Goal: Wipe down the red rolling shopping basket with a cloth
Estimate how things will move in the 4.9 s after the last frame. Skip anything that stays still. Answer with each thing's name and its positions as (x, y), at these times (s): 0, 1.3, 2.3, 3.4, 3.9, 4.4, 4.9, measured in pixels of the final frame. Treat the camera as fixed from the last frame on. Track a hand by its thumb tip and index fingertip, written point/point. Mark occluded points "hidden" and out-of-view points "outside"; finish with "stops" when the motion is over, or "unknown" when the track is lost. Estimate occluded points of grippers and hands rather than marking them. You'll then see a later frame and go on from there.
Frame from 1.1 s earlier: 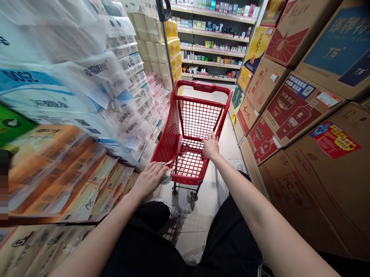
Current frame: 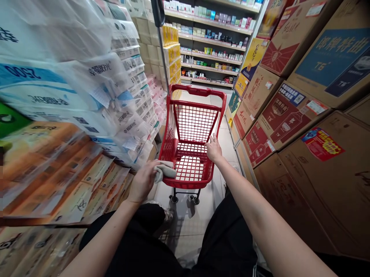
grey-white cleaning cloth: (164, 171) (166, 153) (167, 135) (169, 164) (204, 176) (180, 179) (200, 181)
left hand: (155, 171)/(159, 163) (171, 159)/(164, 161) (172, 139)/(165, 140) (173, 174)/(171, 164) (204, 182)/(202, 181) (174, 188)/(183, 180) (196, 188)/(203, 183)
right hand: (211, 150)/(206, 148) (217, 151)/(220, 134) (218, 149)/(223, 134) (214, 144)/(217, 137) stops

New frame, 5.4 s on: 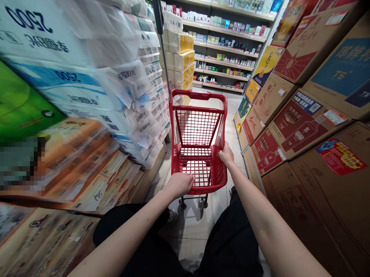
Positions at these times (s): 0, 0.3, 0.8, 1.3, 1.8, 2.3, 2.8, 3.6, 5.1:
grey-white cleaning cloth: hidden hidden hidden (198, 184) (196, 185) (200, 178) (199, 175) (194, 171) (173, 145)
left hand: (195, 179)/(189, 183) (198, 177)/(192, 183) (199, 181)/(195, 185) (202, 196)/(202, 192) (199, 193)/(197, 188) (203, 184)/(198, 181) (204, 183)/(200, 180) (199, 179)/(194, 174) (183, 153)/(176, 141)
right hand: (220, 149)/(224, 141) (220, 149)/(223, 140) (221, 149)/(223, 141) (222, 150)/(224, 141) (222, 156)/(225, 147) (223, 153)/(226, 143) (221, 150)/(221, 149) stops

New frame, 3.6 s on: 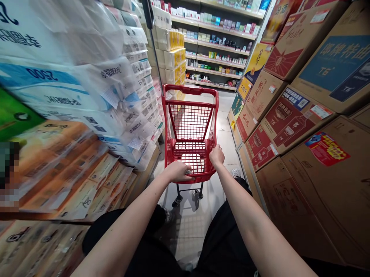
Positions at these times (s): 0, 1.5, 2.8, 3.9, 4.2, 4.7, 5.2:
grey-white cleaning cloth: (188, 172) (165, 145) (170, 135) (164, 131) (158, 125) (160, 140) (162, 144)
left hand: (193, 179)/(188, 175) (175, 154)/(167, 142) (179, 145)/(174, 132) (176, 141)/(169, 128) (170, 136)/(162, 123) (173, 153)/(165, 141) (173, 156)/(168, 144)
right hand: (214, 150)/(215, 148) (217, 150)/(217, 148) (223, 150)/(222, 149) (221, 153)/(221, 151) (218, 152)/(218, 151) stops

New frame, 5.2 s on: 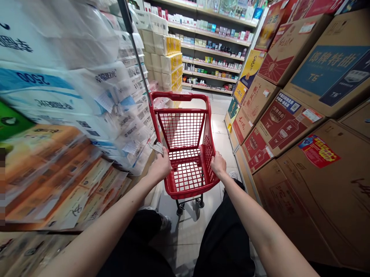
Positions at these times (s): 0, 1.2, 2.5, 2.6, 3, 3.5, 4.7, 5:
grey-white cleaning cloth: (158, 148) (154, 138) (159, 147) (158, 143) (156, 142) (163, 159) hidden hidden
left hand: (169, 161)/(164, 148) (165, 150)/(161, 136) (168, 161)/(165, 147) (167, 156)/(164, 143) (167, 154)/(163, 141) (172, 177)/(171, 162) (189, 185)/(186, 188) (190, 183)/(193, 184)

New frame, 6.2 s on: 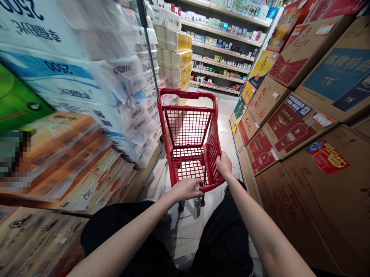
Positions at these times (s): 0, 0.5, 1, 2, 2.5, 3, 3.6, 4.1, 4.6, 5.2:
grey-white cleaning cloth: (198, 187) (209, 185) (205, 187) hidden hidden hidden hidden hidden hidden hidden
left hand: (203, 194)/(204, 185) (214, 191)/(213, 187) (211, 194)/(206, 189) (200, 186)/(189, 189) (200, 185)/(187, 188) (196, 177)/(186, 180) (201, 180)/(190, 183) (198, 180)/(191, 182) (192, 177)/(189, 179) (198, 181)/(190, 186)

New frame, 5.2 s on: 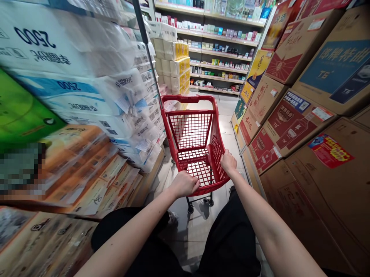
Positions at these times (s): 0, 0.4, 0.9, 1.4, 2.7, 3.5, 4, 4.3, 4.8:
grey-white cleaning cloth: hidden hidden hidden hidden (208, 163) (205, 173) (208, 176) (210, 178) (214, 170)
left hand: (199, 182)/(192, 187) (206, 185)/(197, 189) (223, 178)/(216, 182) (221, 181)/(214, 180) (204, 166)/(208, 165) (204, 173)/(205, 172) (207, 174)/(208, 173) (209, 177)/(210, 176) (212, 169)/(212, 168)
right hand: (224, 155)/(225, 154) (227, 156)/(228, 155) (234, 160)/(239, 150) (239, 158)/(238, 156) (242, 159)/(242, 155) (241, 161)/(242, 156) (243, 161)/(245, 157) (243, 164)/(248, 156) (228, 165)/(227, 169)

